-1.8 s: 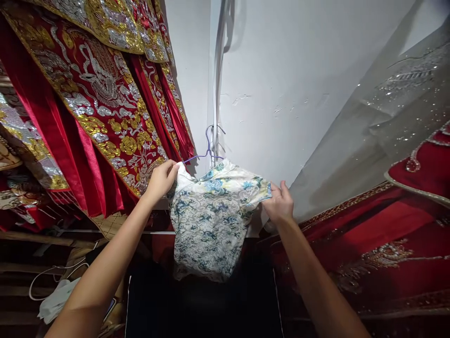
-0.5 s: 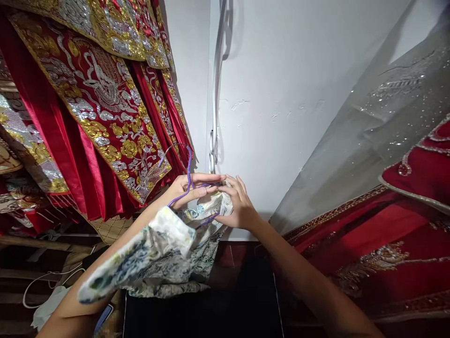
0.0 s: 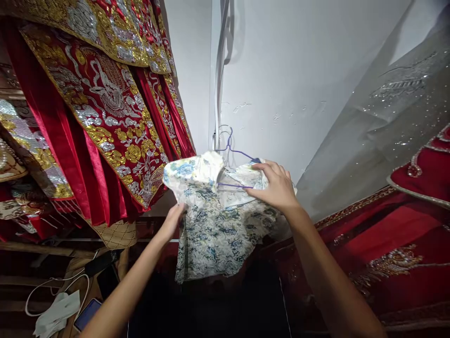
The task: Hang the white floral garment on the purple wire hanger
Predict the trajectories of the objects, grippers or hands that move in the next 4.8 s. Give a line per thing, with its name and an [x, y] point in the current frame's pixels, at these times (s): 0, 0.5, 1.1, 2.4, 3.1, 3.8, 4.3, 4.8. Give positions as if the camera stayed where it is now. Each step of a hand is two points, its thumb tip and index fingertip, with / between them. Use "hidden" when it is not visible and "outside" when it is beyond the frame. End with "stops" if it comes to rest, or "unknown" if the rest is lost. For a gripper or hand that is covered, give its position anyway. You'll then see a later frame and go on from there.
white floral garment: [219, 218] [205, 215] [205, 213] [208, 206] [224, 232] [233, 253] [220, 238] [210, 220]
purple wire hanger: [229, 164] [216, 168] stops
right hand: [247, 190]/[252, 171] [227, 221]/[223, 229] [217, 239]/[219, 247] [220, 211]/[223, 221] [206, 225]/[204, 222] [234, 251]/[226, 245] [232, 195]/[227, 176] [246, 201]/[245, 202]

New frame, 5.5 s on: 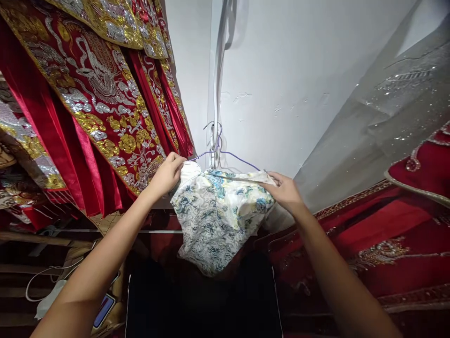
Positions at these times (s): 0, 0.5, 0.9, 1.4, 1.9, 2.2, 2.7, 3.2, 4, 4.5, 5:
white floral garment: [217, 214] [220, 213] [232, 203] [200, 240] [210, 212] [220, 211] [214, 200] [210, 207] [214, 204] [212, 199] [213, 239]
purple wire hanger: [217, 160] [214, 156] [234, 147] [215, 189] [212, 156] [219, 168] [212, 160] stops
left hand: [182, 166]/[187, 163] [181, 170]/[186, 164] [190, 154]/[194, 148] [206, 196]/[207, 196] [209, 142]/[206, 150] [216, 154]/[212, 161] [197, 212]/[198, 208] [212, 230]/[210, 234] [218, 178]/[221, 178] [175, 191]/[171, 199] [225, 205]/[228, 202]

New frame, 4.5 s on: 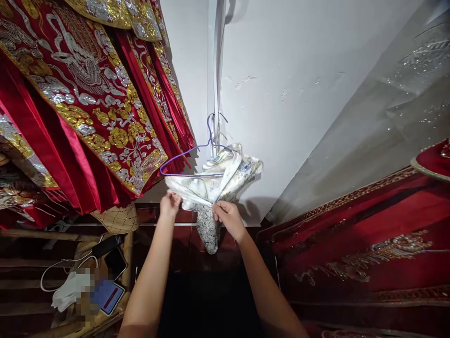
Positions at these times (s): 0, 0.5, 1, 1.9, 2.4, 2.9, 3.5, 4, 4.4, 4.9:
white floral garment: [214, 192] [216, 235] [212, 227] [222, 207] [219, 212] [218, 205] [199, 229] [162, 232] [205, 213] [219, 210]
purple wire hanger: [206, 158] [206, 158] [206, 158] [215, 155] [210, 149] [209, 144] [192, 161] [164, 179] [202, 166] [218, 160]
left hand: [177, 185]/[173, 194] [228, 199]/[232, 196] [191, 214]/[192, 216] [182, 163]/[186, 160] [183, 159]/[188, 154] unknown
right hand: [214, 207]/[216, 217] [217, 213]/[213, 211] [221, 178]/[216, 177] [268, 177]/[269, 167] unknown

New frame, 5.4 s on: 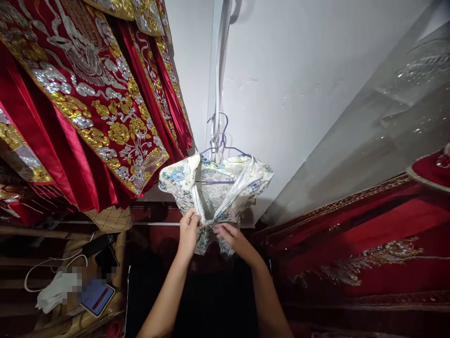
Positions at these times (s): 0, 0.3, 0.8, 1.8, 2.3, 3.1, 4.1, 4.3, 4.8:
white floral garment: [214, 197] [209, 201] [203, 203] [218, 197] [217, 205] [217, 196] [211, 246] [210, 229] [206, 219]
left hand: [200, 216]/[202, 219] [199, 221]/[200, 223] [205, 223]/[206, 226] [219, 232]/[218, 235] [217, 178]/[219, 167] [156, 174]/[158, 172] [211, 223]/[213, 214] [199, 230]/[199, 240] [174, 194]/[175, 199]
right hand: [222, 226]/[220, 225] [206, 227]/[206, 237] [212, 228]/[212, 231] [227, 182]/[226, 189] [227, 171]/[225, 178] [213, 213]/[215, 222] [217, 216]/[213, 210] [224, 176]/[220, 169] [237, 189]/[237, 194]

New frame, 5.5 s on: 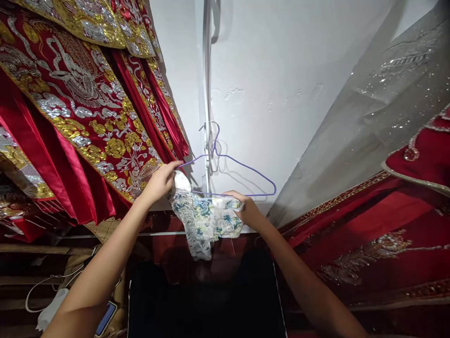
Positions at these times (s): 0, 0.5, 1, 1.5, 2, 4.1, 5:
white floral garment: [204, 218] [218, 215] [217, 212] [215, 219] [178, 255] [192, 207] [209, 206]
purple wire hanger: [218, 176] [210, 164] [209, 160] [210, 162] [173, 215] [203, 166] [203, 166]
left hand: [173, 176]/[181, 168] [171, 169]/[175, 164] [180, 171]/[177, 170] [207, 167]/[207, 154] [171, 206]/[179, 197] [204, 232]/[200, 222] [197, 182]/[196, 169]
right hand: [232, 208]/[226, 200] [258, 191]/[260, 186] [276, 175]/[255, 182] [262, 226]/[257, 221] [231, 202]/[228, 201] [206, 222]/[204, 238] [205, 173]/[205, 180]

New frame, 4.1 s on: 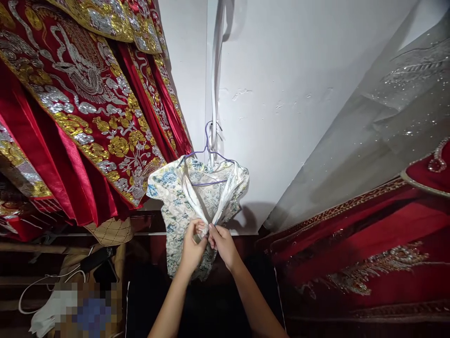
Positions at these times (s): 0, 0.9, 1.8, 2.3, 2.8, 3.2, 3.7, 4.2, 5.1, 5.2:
white floral garment: [195, 208] [216, 209] [224, 210] [212, 252] [210, 241] [200, 241] [200, 233] [206, 230] [224, 207] [225, 213]
purple wire hanger: [207, 164] [207, 164] [207, 164] [207, 164] [207, 164] [207, 164] [207, 164] [226, 172] [208, 155] [214, 157]
left hand: [208, 235]/[204, 225] [204, 184]/[204, 171] [200, 207]/[197, 210] [210, 211]/[211, 215] [203, 222]/[199, 202] [178, 220]/[168, 226] [162, 216]/[165, 219] [176, 176]/[182, 173] [177, 163]/[179, 167] [182, 163]/[186, 164]
right hand: [210, 225]/[207, 241] [214, 174]/[212, 182] [211, 233]/[214, 245] [205, 235]/[202, 230] [202, 202]/[196, 199] [221, 199]/[212, 181] [229, 199]/[223, 192] [224, 200]/[221, 199] [252, 174]/[245, 174] unknown

